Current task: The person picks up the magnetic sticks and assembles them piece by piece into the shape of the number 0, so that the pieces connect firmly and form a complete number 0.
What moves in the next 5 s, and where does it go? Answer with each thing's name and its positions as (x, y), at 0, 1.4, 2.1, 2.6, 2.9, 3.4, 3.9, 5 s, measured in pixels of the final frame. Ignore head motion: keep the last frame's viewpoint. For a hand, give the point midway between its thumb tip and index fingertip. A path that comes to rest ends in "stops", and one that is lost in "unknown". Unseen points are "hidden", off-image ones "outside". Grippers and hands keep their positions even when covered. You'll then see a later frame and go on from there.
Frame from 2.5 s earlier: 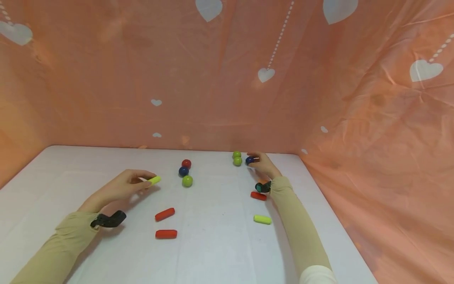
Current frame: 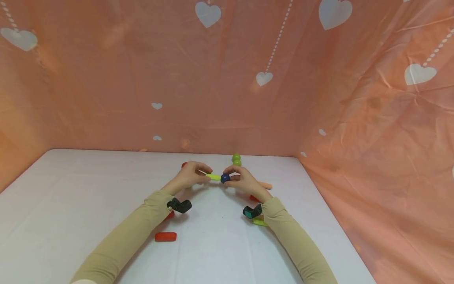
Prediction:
left hand: (208, 175) (191, 182) (196, 181) (197, 180) (197, 181) (184, 171) (168, 199) (168, 208)

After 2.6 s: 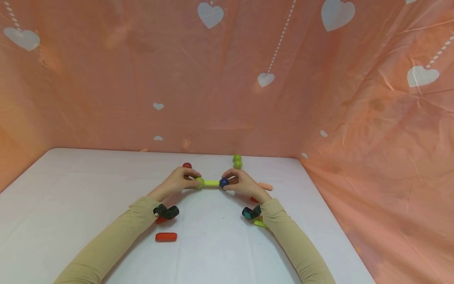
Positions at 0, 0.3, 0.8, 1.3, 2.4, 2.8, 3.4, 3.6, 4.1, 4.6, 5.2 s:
red magnetic stick: (163, 219) (163, 219) (163, 219) (163, 219) (168, 209) (177, 196) (195, 193) (198, 193) stops
left hand: (198, 181) (198, 182) (185, 172) (169, 199) (170, 208) (178, 195) (193, 191) (196, 191) stops

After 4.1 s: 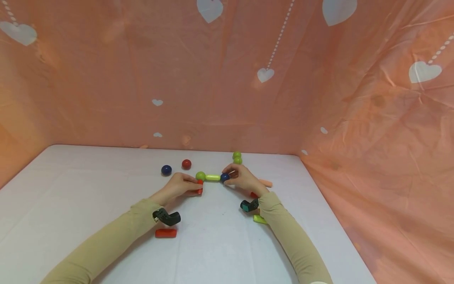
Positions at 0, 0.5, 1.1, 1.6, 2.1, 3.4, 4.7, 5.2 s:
dark blue magnetic ball: (166, 170) (166, 170) (166, 170) (166, 170) (166, 170) (173, 182) (188, 196) (189, 198)
left hand: (197, 185) (197, 185) (196, 185) (188, 181) (168, 157) (172, 181) (186, 195) (186, 195)
right hand: (221, 179) (221, 178) (221, 178) (221, 179) (221, 179) (221, 178) (198, 172) (197, 174)

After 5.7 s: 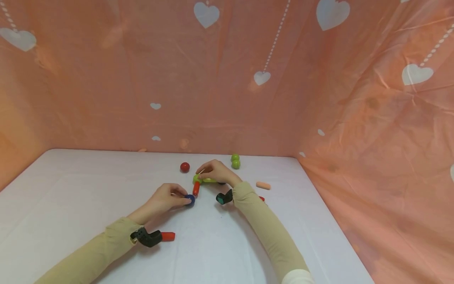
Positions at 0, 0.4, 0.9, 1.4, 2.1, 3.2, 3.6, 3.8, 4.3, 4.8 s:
red magnetic stick: (166, 237) (166, 237) (166, 237) (166, 237) (166, 237) (166, 237) (166, 237) (166, 237) (168, 232) (189, 221)
left hand: (186, 199) (188, 197) (188, 197) (188, 198) (191, 198) (171, 217) (166, 232) (167, 234) (170, 232) (188, 220)
right hand: (194, 176) (194, 176) (196, 172) (213, 170) (218, 180) stops

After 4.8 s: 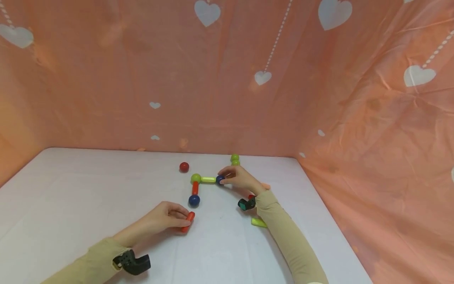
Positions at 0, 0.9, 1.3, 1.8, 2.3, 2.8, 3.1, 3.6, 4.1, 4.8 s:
red magnetic stick: (188, 222) (192, 214) stops
red magnetic ball: (184, 167) (184, 167) (184, 167) (184, 167) (184, 167) (184, 167) (184, 167) (184, 167) (184, 170) (174, 179)
left hand: (187, 221) (190, 212) (189, 211) (188, 209) (188, 209) (184, 204) (172, 176) (181, 165) (184, 170) (173, 178)

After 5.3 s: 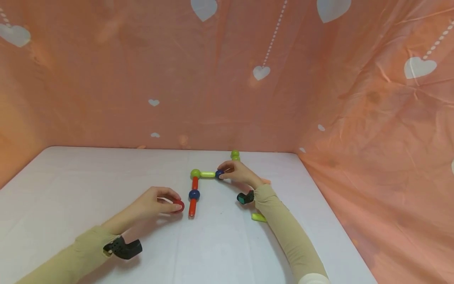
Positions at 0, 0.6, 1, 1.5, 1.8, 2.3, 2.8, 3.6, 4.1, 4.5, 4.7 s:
red magnetic ball: (179, 206) (184, 222) (189, 223) stops
left hand: (178, 205) (183, 218) (188, 218) stops
right hand: (216, 174) (216, 174) (216, 174) (216, 174) (216, 175) (216, 175) (225, 170) (257, 192) (261, 216) (260, 219) (257, 216)

